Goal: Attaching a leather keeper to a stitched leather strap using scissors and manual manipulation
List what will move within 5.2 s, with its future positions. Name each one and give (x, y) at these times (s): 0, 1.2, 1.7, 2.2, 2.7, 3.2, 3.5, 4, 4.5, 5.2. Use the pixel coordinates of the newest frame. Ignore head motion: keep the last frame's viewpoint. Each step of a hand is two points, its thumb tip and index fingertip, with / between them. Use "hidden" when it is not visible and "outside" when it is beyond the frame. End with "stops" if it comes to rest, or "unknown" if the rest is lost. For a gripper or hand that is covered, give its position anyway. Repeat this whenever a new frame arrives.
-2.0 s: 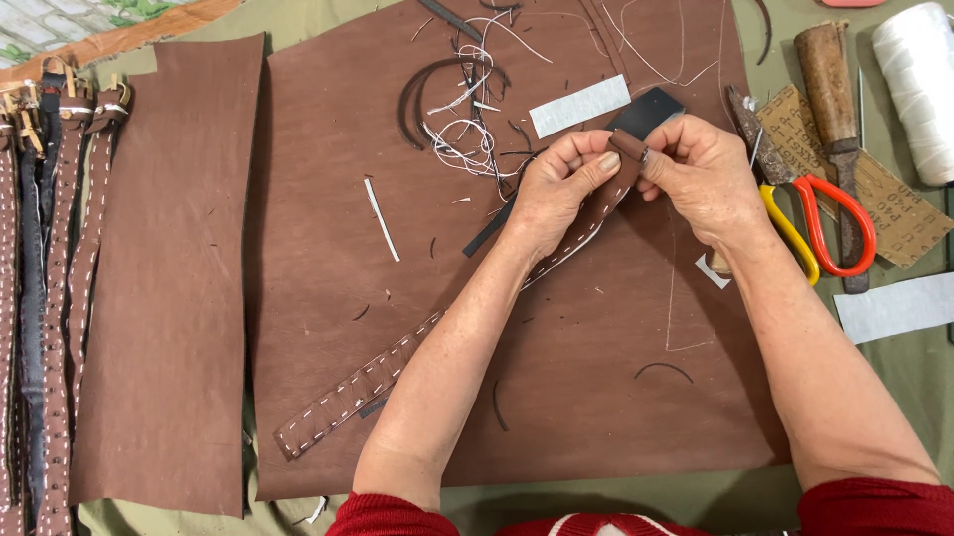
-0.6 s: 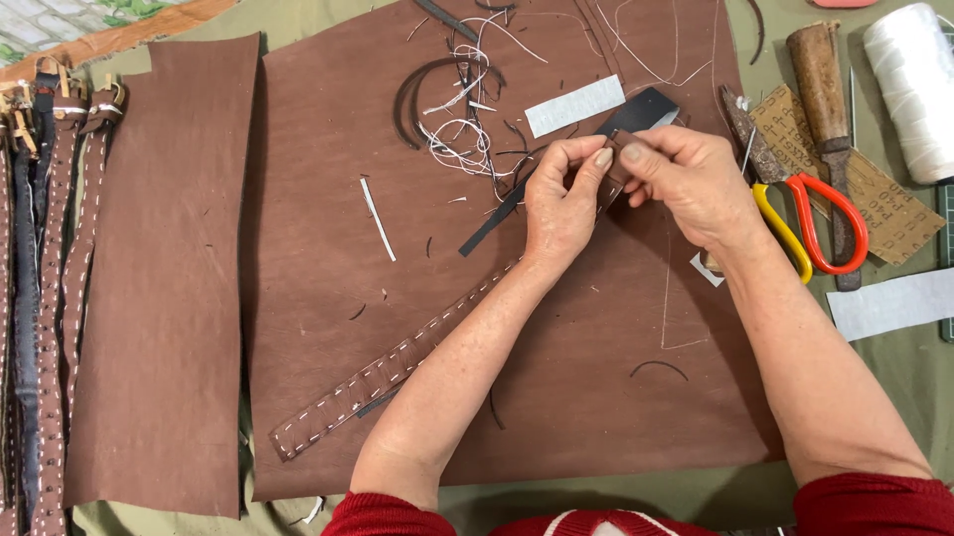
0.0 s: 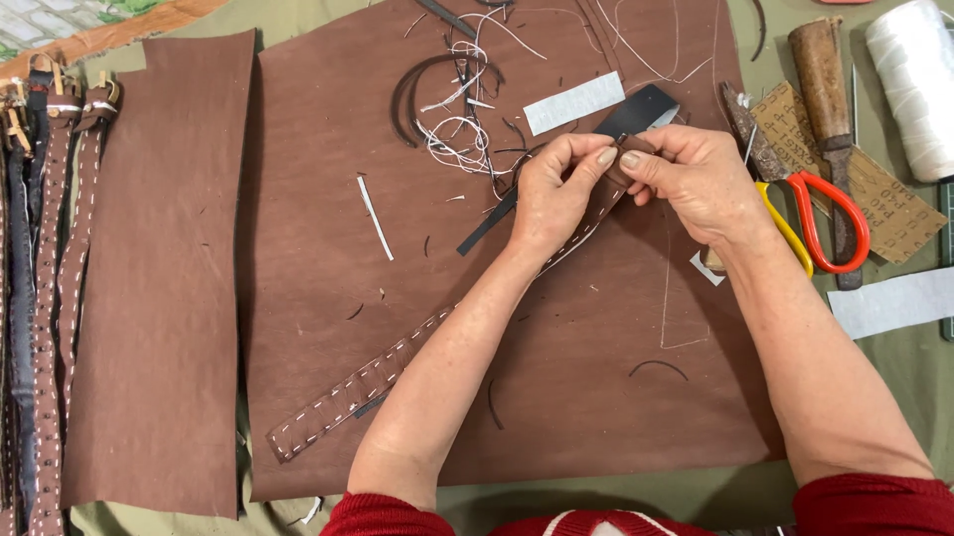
brown white-stitched leather strap with keeper loop: (437, 320) (420, 304) (413, 314) (417, 312) (421, 311) (435, 294) (441, 277) stops
left hand: (611, 149)/(608, 137) (594, 169)/(595, 156) (587, 143)/(590, 124) (592, 146)/(591, 114) (607, 156)/(606, 130) (604, 151)/(602, 128) (604, 155)/(617, 141) (595, 153)/(608, 149) stops
right hand: (621, 155)/(623, 150) (609, 154)/(607, 155) (605, 164)/(605, 145) (612, 156)/(612, 161) (613, 149)/(614, 147) (613, 151)/(615, 129) (616, 152)/(622, 124) (629, 147)/(634, 118) (634, 142)/(628, 132) (638, 145)/(642, 128)

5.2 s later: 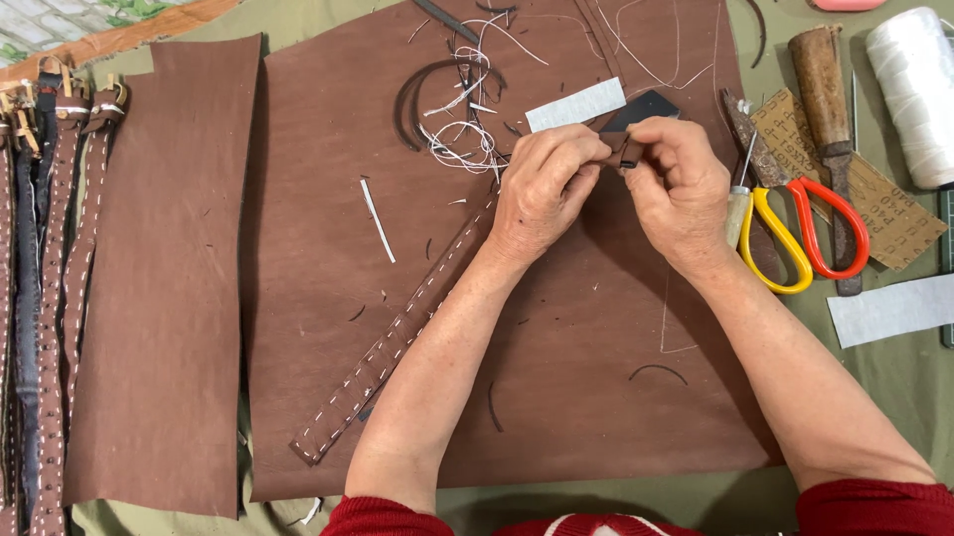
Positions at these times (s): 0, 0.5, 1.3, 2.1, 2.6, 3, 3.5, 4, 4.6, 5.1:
left hand: (594, 156)/(605, 151) (595, 159)/(606, 154) (596, 157)/(605, 152) (591, 152)/(583, 143) (592, 153)/(595, 137) (593, 154)/(598, 142) (594, 151)/(601, 139) (580, 145)/(587, 146) (599, 155)/(607, 135) (599, 154)/(605, 135)
right hand: (639, 152)/(643, 134) (634, 150)/(635, 143) (625, 153)/(622, 132) stops

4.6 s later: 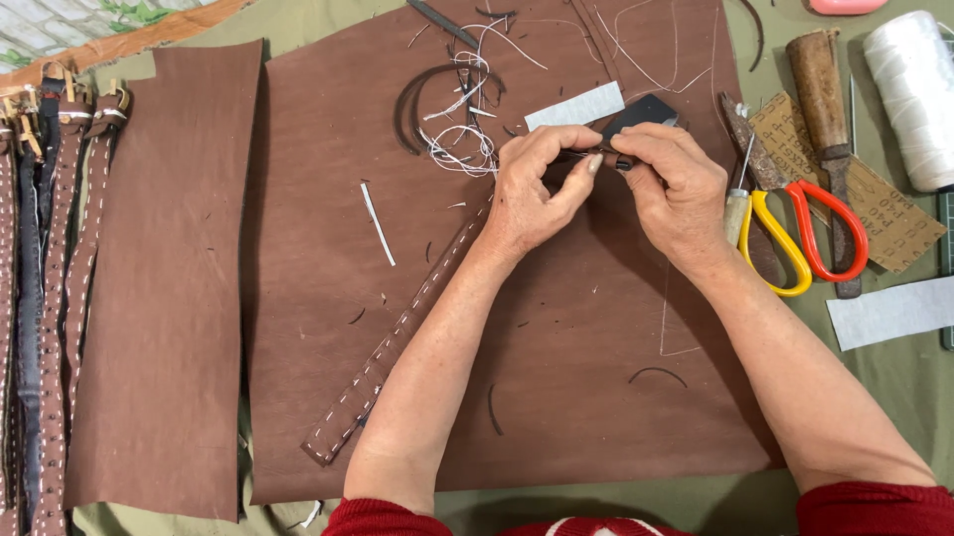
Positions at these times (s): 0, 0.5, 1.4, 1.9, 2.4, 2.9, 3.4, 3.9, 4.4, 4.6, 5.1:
brown white-stitched leather strap with keeper loop: (438, 278) (439, 278) (440, 280) (439, 279) (445, 280) (433, 304) (435, 306) (428, 313) (421, 320) (424, 320) (429, 318)
left hand: (598, 158)/(605, 139) (598, 157)/(604, 138) (606, 162)/(604, 135) (598, 147)/(590, 119) (596, 143)/(584, 120) (593, 157)/(597, 133) (602, 163)/(606, 140) (605, 169)/(613, 149) (601, 170)/(620, 162) (596, 148)/(609, 143) (602, 141)/(599, 134)
right hand: (627, 150)/(617, 140) (629, 154)/(622, 138) (627, 160)/(628, 139) (626, 154)/(635, 116) (627, 148)/(628, 139) (631, 152)/(629, 133) (629, 158)/(632, 145) (625, 165)/(628, 159) (627, 163)/(630, 140) (628, 158)/(633, 139) (642, 140)/(644, 116)

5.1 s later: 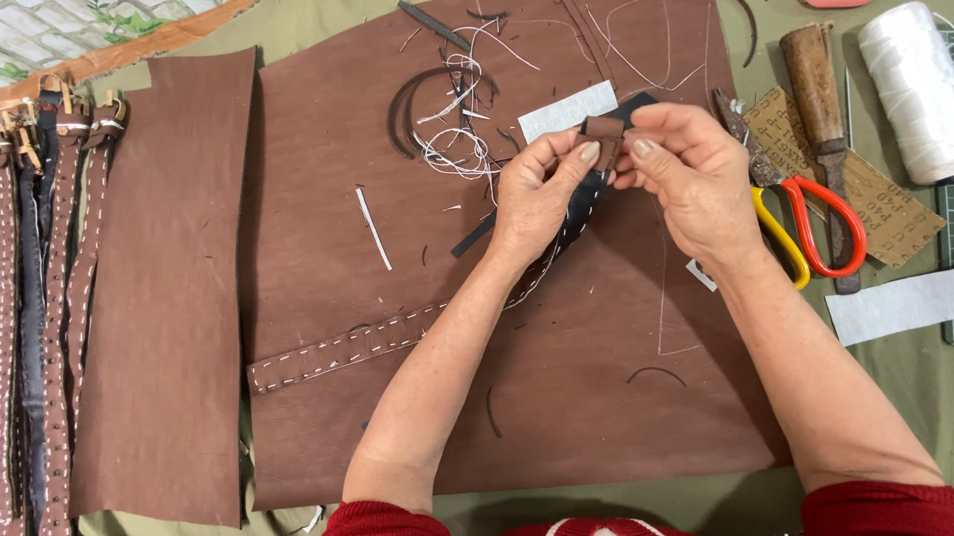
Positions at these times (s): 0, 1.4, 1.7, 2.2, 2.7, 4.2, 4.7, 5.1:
left hand: (593, 142)/(591, 135) (603, 158)/(610, 143) (606, 156)/(609, 139) (604, 158)/(607, 137) (608, 152)/(611, 136) (608, 158)/(599, 133) (607, 163)/(601, 138) (605, 168)/(603, 145)
right hand: (633, 140)/(635, 116) (648, 135)/(651, 118) (649, 139)/(648, 120) (655, 139)/(637, 134) (667, 137)/(647, 136) (619, 156)/(618, 154) (618, 161)/(624, 156) (630, 147)/(632, 113)

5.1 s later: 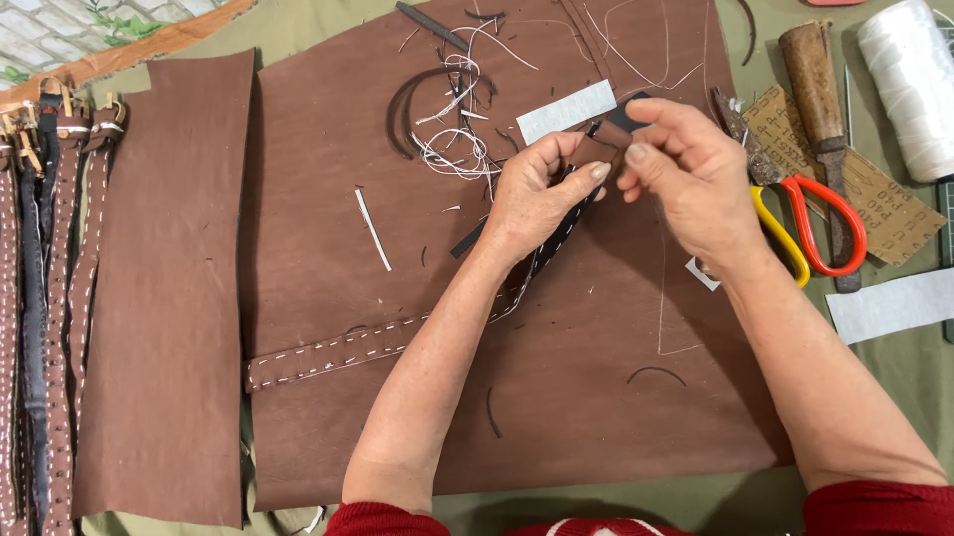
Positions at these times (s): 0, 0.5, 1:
left hand: (602, 168)/(600, 145) (600, 174)/(601, 149) (578, 161)/(583, 138)
right hand: (626, 147)/(629, 113) (627, 149)/(615, 131) (603, 167)/(598, 155)

